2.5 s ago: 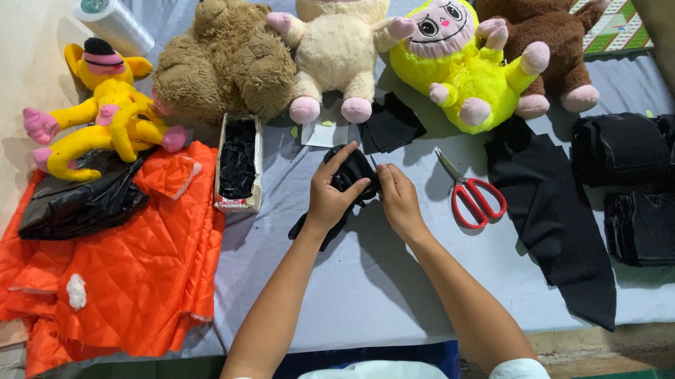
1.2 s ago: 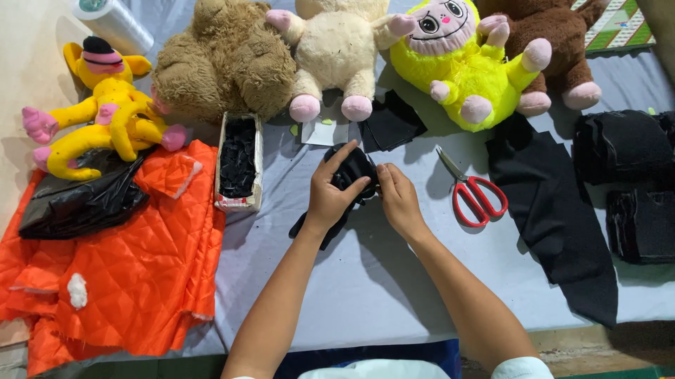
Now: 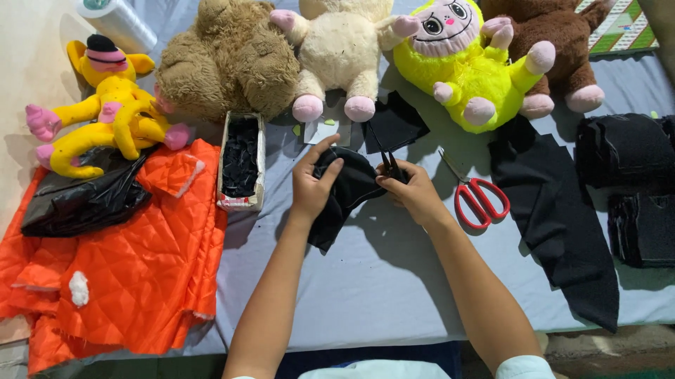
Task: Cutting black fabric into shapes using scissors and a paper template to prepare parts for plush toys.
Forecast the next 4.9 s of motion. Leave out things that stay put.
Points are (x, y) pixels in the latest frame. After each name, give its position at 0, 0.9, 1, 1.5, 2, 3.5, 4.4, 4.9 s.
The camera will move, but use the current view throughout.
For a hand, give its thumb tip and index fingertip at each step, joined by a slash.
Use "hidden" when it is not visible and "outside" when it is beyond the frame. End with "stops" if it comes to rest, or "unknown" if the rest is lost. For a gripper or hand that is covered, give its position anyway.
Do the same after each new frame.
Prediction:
small black thread snips: (391, 168) (403, 162) (403, 162) (403, 163) (410, 155) (361, 48) (251, 155) (371, 161)
left hand: (342, 159)/(336, 134) (346, 187)/(341, 166) (352, 173)/(348, 160) (358, 160)/(359, 159) (322, 140)/(323, 136) (356, 166)/(356, 168) (361, 162)/(364, 160) (341, 148)/(342, 141)
right hand: (376, 178)/(376, 175) (398, 166)/(400, 159) (396, 166)/(400, 160) (397, 166)/(399, 161) (394, 152)/(400, 149) (354, 47)/(353, 49) (235, 160)/(238, 157) (384, 149)/(356, 159)

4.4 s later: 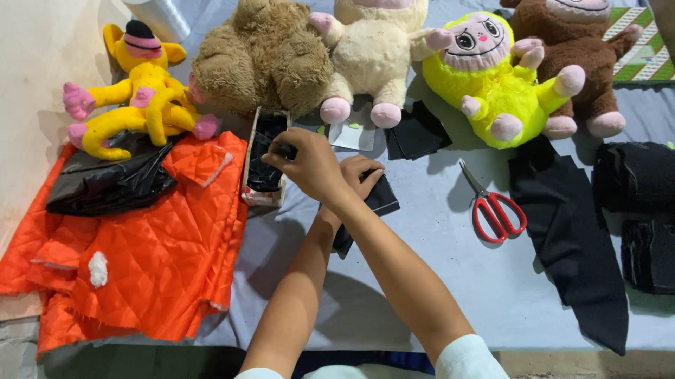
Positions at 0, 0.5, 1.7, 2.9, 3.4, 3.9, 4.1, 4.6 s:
small black thread snips: (283, 151) (396, 168) (382, 178) (384, 177) (397, 177) (398, 181) (396, 181) (395, 198)
left hand: (383, 168)/(386, 166) (368, 152)/(370, 145) (381, 165)/(376, 155) (379, 164)/(376, 154) (371, 152)/(370, 144) (376, 168)/(380, 163) (376, 167)/(378, 164) (372, 155)/(374, 154)
right hand: (267, 154)/(270, 152) (411, 157)/(380, 164) (391, 164)/(374, 189) (393, 166)/(379, 188) (407, 163)/(386, 181) (387, 185)/(392, 179) (388, 188)/(392, 182) (390, 207)/(387, 205)

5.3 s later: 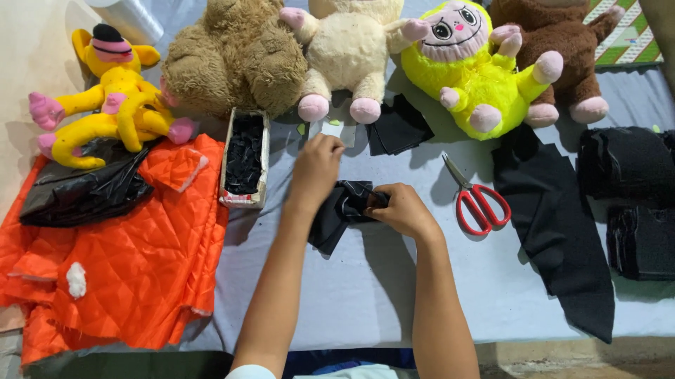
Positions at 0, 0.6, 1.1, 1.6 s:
black fabric piece with white markings: (342, 208) (335, 210) (356, 203) (344, 198)
small black thread snips: (377, 198) (378, 195) (404, 173) (410, 169)
left hand: (342, 149)/(341, 150) (247, 158)/(231, 139) (373, 172)/(371, 181) (359, 179)/(349, 140)
right hand: (373, 210)/(368, 207) (371, 205)/(368, 205) (385, 181)/(390, 175) (384, 182)/(394, 170)

